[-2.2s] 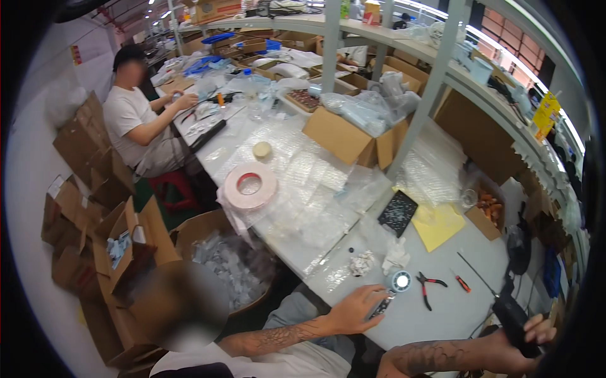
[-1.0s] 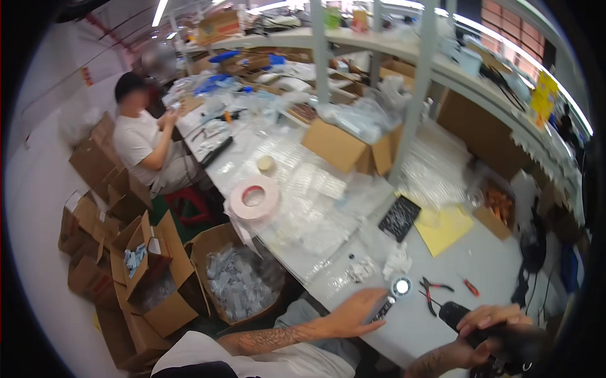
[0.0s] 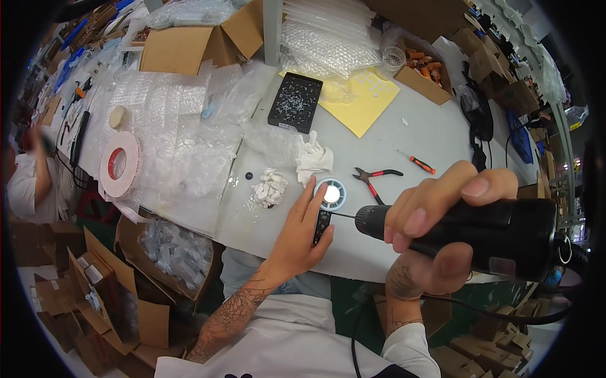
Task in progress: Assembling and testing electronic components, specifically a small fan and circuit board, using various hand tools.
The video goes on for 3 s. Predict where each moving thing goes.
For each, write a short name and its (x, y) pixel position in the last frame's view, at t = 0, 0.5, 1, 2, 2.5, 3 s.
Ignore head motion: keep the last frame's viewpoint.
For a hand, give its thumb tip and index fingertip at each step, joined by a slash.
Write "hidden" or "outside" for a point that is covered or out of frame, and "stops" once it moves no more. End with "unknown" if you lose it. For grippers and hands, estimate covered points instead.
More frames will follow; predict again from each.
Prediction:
black electric screwdriver: (466, 232) (466, 229) (456, 224) (410, 222) (402, 222) (426, 220)
right hand: (440, 267)/(472, 175) (443, 256)/(469, 167) (442, 261)/(466, 171) (456, 176)/(443, 112) (471, 197)/(450, 123) (513, 234)/(491, 152)

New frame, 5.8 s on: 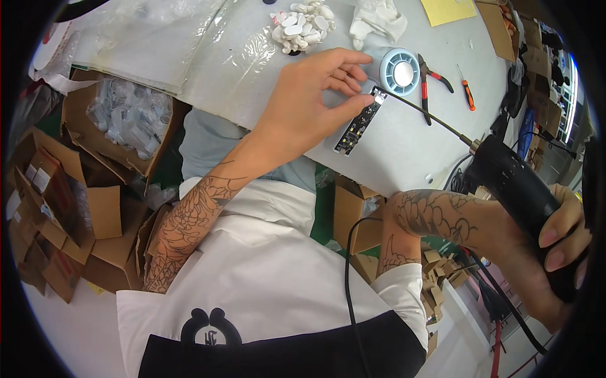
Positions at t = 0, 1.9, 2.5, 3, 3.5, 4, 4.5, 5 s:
black electric screwdriver: (526, 203) (509, 234) (521, 266) (460, 273) (456, 264) (459, 268) (485, 276) (471, 254)
left hand: (366, 102)/(370, 61) (360, 117)/(369, 78) (344, 152)/(366, 126) (324, 162)/(331, 140) (335, 154)/(345, 131) (335, 154)/(346, 132) (305, 176)/(314, 156) (338, 157)/(340, 128)

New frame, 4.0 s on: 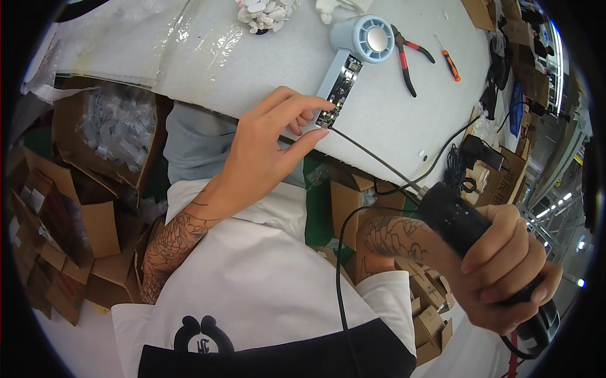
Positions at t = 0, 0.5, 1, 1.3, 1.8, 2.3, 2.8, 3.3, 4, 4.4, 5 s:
black electric screwdriver: (472, 238) (500, 248) (483, 221) (479, 216) (481, 212) (481, 219) (481, 214) (452, 239) (432, 261) (476, 299) (512, 208)
light blue handheld fan: (354, 57) (355, 53) (355, 53) (353, 53) (354, 55) (354, 56) (355, 56) (352, 56) (353, 58) (341, 44) (364, 46)
narrow black circuit board: (339, 93) (340, 91) (340, 91) (339, 90) (340, 91) (341, 91) (341, 90) (338, 91) (338, 98) (326, 85) (331, 89)
left hand: (319, 136)/(326, 110) (289, 163)/(297, 141) (321, 138)/(320, 107) (321, 133)/(323, 95) (322, 132)/(324, 94) unknown
right hand: (522, 321)/(534, 295) (544, 306)/(553, 283) (543, 291)/(556, 260) (540, 293)/(552, 262) (546, 283)/(554, 248) (544, 294)/(553, 261) (543, 286)/(547, 258) (509, 356)/(527, 318) outside/(509, 356) (485, 372)/(527, 325) (535, 207)/(537, 192)

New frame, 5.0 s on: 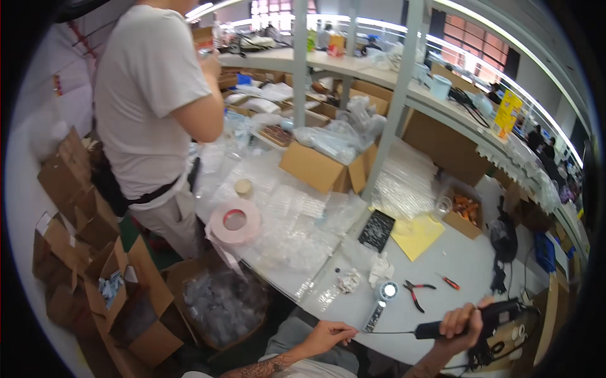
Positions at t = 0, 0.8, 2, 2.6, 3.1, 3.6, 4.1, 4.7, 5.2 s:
black electric screwdriver: (466, 322) (455, 302) (447, 306) (452, 303) (453, 303) (453, 303) (452, 293) (425, 298) (395, 326)
left hand: (351, 334)/(357, 332) (338, 309)/(344, 307) (388, 225)/(385, 222) (406, 320)/(403, 315) (397, 314)/(393, 312) unknown
right hand: (482, 310)/(480, 304) (480, 286)/(464, 290) (469, 294)/(458, 294) (473, 294)/(459, 293) (477, 293)/(466, 293) (475, 292)/(462, 294) (467, 288)/(457, 283) (429, 317)/(424, 315) (393, 334)/(403, 324)

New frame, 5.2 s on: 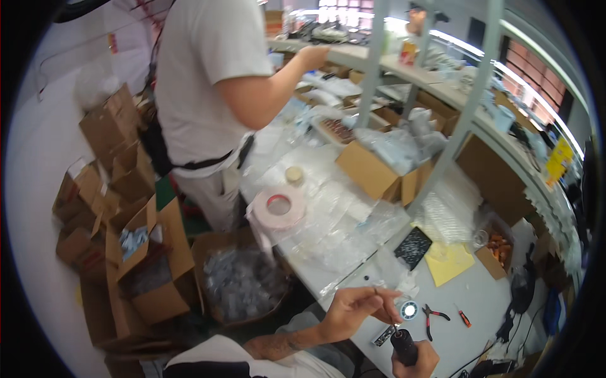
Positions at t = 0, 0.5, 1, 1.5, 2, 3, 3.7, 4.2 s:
black electric screwdriver: (404, 347) (388, 348) (385, 358) (384, 357) (380, 357) (431, 345) (466, 336) (466, 341)
left hand: (386, 304)/(396, 300) (359, 285)/(366, 285) (352, 286)/(360, 291) (352, 284)/(364, 288) (352, 277)/(364, 284) (370, 290)/(373, 285) (392, 325)/(403, 304) (391, 327)/(408, 307)
right hand: (400, 354)/(413, 347) (382, 357)/(392, 352) (377, 365)/(388, 356) (377, 364)/(387, 358) (373, 369)/(380, 360) (432, 344)/(429, 336) (455, 345)/(471, 336) (450, 344)/(465, 333)

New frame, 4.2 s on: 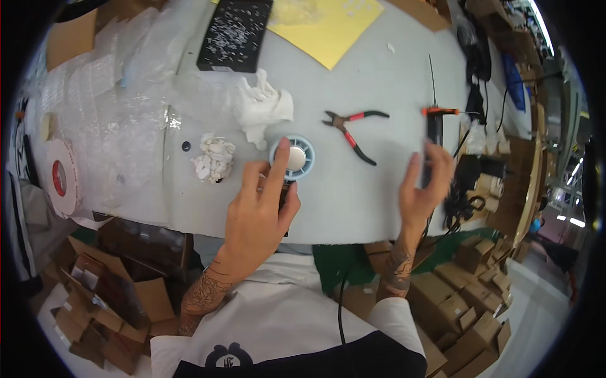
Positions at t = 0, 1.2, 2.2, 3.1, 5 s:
narrow black circuit board: (284, 197) (246, 191) (256, 205) (251, 217) (253, 215)
red-handled cutting pliers: (352, 129) (352, 129) (325, 229) (290, 243) (291, 241)
left hand: (285, 189)/(286, 145) (242, 190)/(243, 170) (271, 211)/(269, 190) (275, 237)/(253, 202) (270, 217)/(250, 193)
right hand: (406, 157)/(425, 136) (339, 160)/(369, 120) (329, 261)/(299, 228) (297, 277)/(277, 262) (296, 271)/(274, 259)

